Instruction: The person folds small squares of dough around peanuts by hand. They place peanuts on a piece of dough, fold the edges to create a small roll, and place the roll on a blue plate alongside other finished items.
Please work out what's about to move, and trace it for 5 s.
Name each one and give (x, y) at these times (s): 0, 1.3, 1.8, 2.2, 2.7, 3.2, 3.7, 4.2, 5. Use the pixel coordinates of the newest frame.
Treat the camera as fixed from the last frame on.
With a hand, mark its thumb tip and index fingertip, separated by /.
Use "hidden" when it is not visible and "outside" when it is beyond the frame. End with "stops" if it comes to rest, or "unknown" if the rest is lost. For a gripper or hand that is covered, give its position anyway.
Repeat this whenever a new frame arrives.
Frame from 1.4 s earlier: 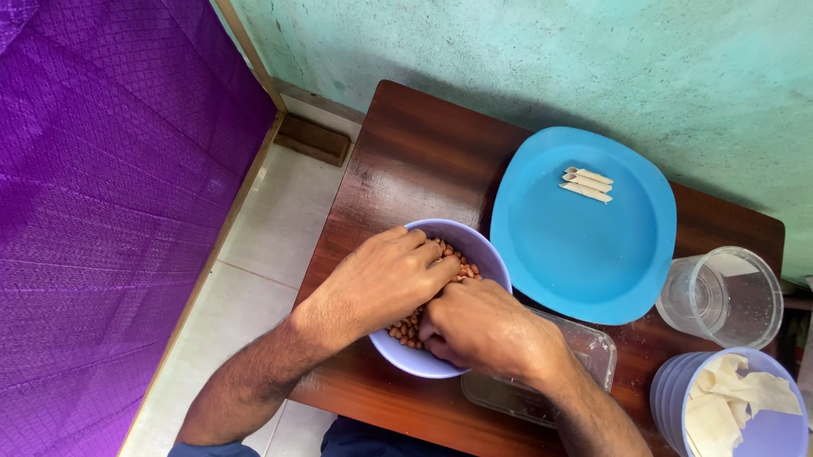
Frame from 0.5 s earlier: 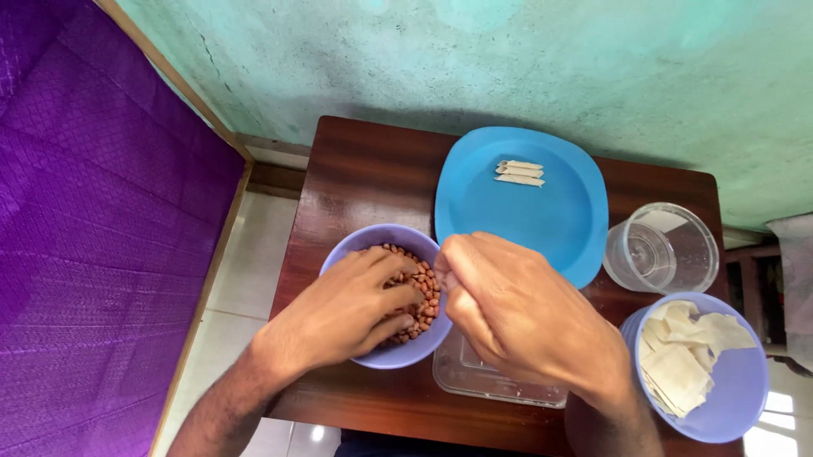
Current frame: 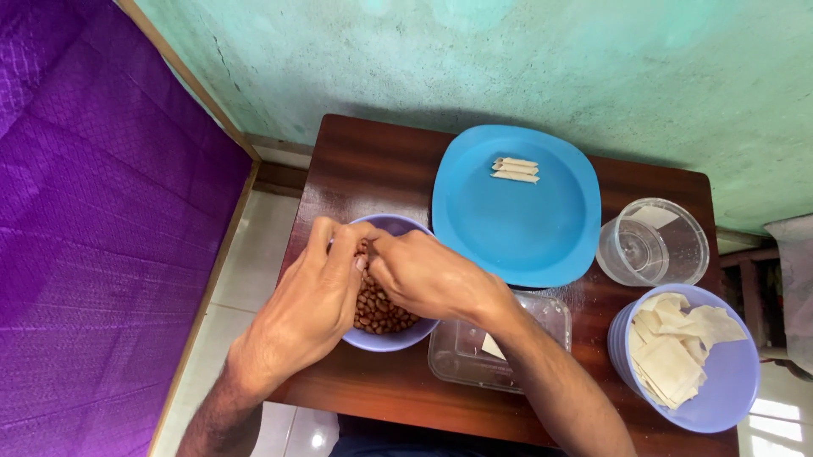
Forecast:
small dough square: (493, 347) (518, 335) (517, 326) stops
pinch of peanuts: (362, 258) hidden (516, 352) (516, 350) hidden hidden hidden hidden hidden
left hand: (350, 264)/(374, 238) (517, 357)/(512, 347) (504, 347)/(512, 340) (510, 348)/(510, 341) stops
right hand: (380, 262)/(383, 268) (538, 357)/(533, 340) (525, 354)/(520, 341) stops

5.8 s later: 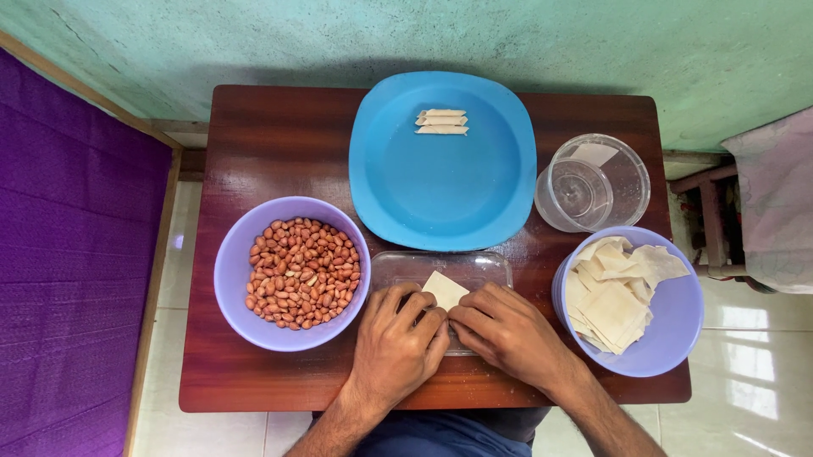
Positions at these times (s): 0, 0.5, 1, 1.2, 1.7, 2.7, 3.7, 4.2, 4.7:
left hand: (442, 316)/(438, 316) (441, 315)/(438, 314) (441, 315)/(438, 312) (439, 313)/(439, 311) (439, 313)/(437, 311) (437, 309)/(436, 310) (438, 306)/(435, 308) (438, 304)/(433, 309) (438, 301)/(435, 300)
right hand: (453, 323)/(452, 318) (452, 318)/(452, 311) (451, 315)/(453, 315) (451, 315)/(453, 313) (451, 312)/(452, 308) (449, 312)/(450, 303) stops

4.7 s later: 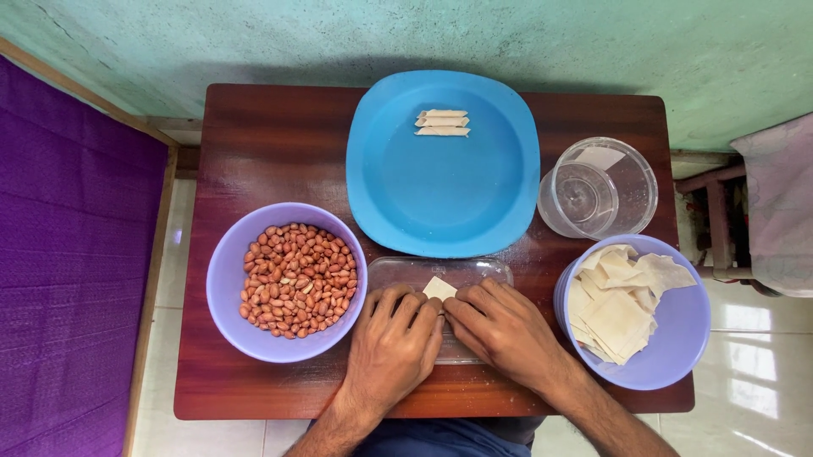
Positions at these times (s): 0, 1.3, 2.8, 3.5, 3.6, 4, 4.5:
left hand: (435, 311)/(433, 309) (438, 303)/(431, 307) (430, 298)/(430, 296) (427, 297)/(428, 293) (428, 296)/(427, 292) (426, 296)/(430, 293) (415, 295)/(426, 293)
right hand: (450, 314)/(448, 305) (455, 310)/(448, 299) (452, 302)/(447, 294) (446, 301)/(445, 287) (451, 299)/(444, 288) (456, 294)/(444, 283) (448, 295)/(441, 283)

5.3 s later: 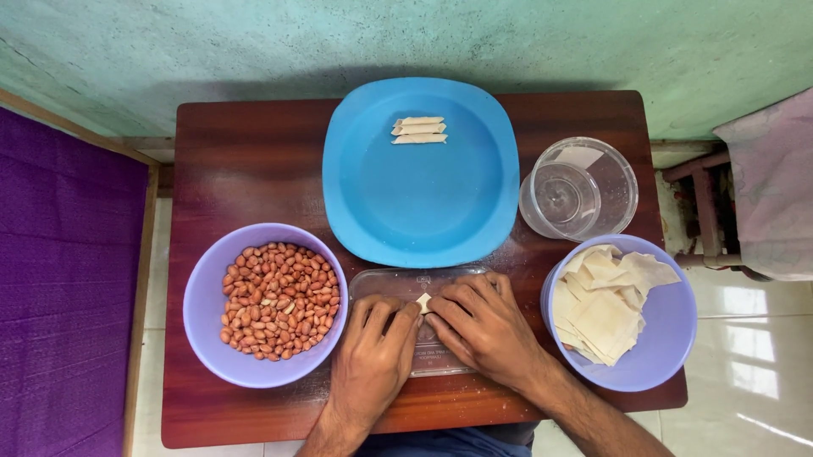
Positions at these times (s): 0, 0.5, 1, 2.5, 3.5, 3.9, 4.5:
small dough square: (423, 302) (422, 303) (424, 302) (418, 346) (428, 344) stops
left hand: (415, 315)/(415, 304) (411, 313)/(413, 304) (414, 315)/(416, 305) (426, 360)/(435, 342) (432, 354)/(437, 333) (433, 350)/(438, 339) (431, 346)/(439, 334)
right hand: (431, 315)/(432, 303) (427, 311)/(430, 305) (429, 317)/(429, 303) (432, 359)/(438, 351) (435, 369)/(450, 350) (583, 313)/(601, 280) (560, 259)/(577, 219)

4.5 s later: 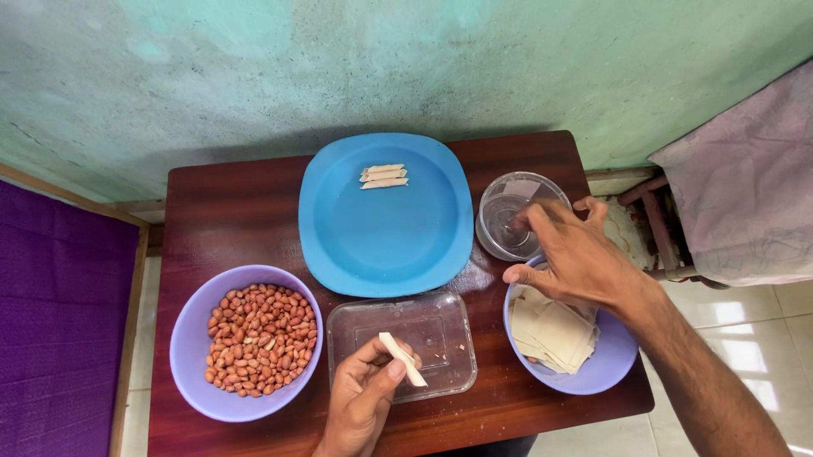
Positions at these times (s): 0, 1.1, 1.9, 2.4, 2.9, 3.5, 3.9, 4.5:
small dough square: (403, 359) (395, 350) (392, 355) (392, 356) (381, 353) (377, 360) (381, 350) (403, 356)
left hand: (401, 365)/(410, 354) (395, 358)/(402, 343) (392, 362)/(400, 347) (398, 364)/(400, 347) (388, 362)/(391, 343) (384, 365)/(392, 344) (395, 363)/(398, 344) (408, 362)/(413, 345)
right hand: (508, 275)/(525, 240) (434, 398)/(434, 396) (421, 386)/(415, 380) (427, 374)/(431, 351) (409, 378)/(405, 365) (413, 389)/(416, 362) (414, 411)/(409, 384) (436, 396)/(441, 368)

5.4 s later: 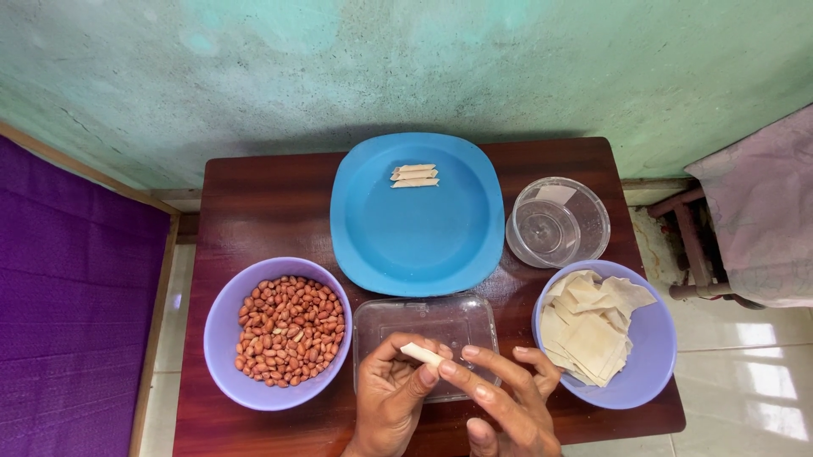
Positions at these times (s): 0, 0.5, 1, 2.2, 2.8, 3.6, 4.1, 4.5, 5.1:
small dough square: (424, 355) (416, 358) (416, 361) (445, 379) (437, 384) (418, 387) (431, 382) (424, 376) (425, 373)
left hand: (437, 369)/(432, 353) (423, 367)/(419, 353) (432, 373)/(423, 358) (455, 391)/(453, 371) (439, 393)/(415, 362) (434, 398)/(415, 365) (441, 394)/(413, 353) (444, 385)/(415, 350) (436, 384)/(408, 352)
right hand: (473, 417)/(448, 371) (449, 410)/(468, 367) (436, 367)/(462, 376) (459, 387)/(510, 356) (444, 396)/(495, 358) (449, 416)/(503, 399) (449, 388)/(475, 359) (448, 376)/(481, 365) (436, 382)/(476, 360)

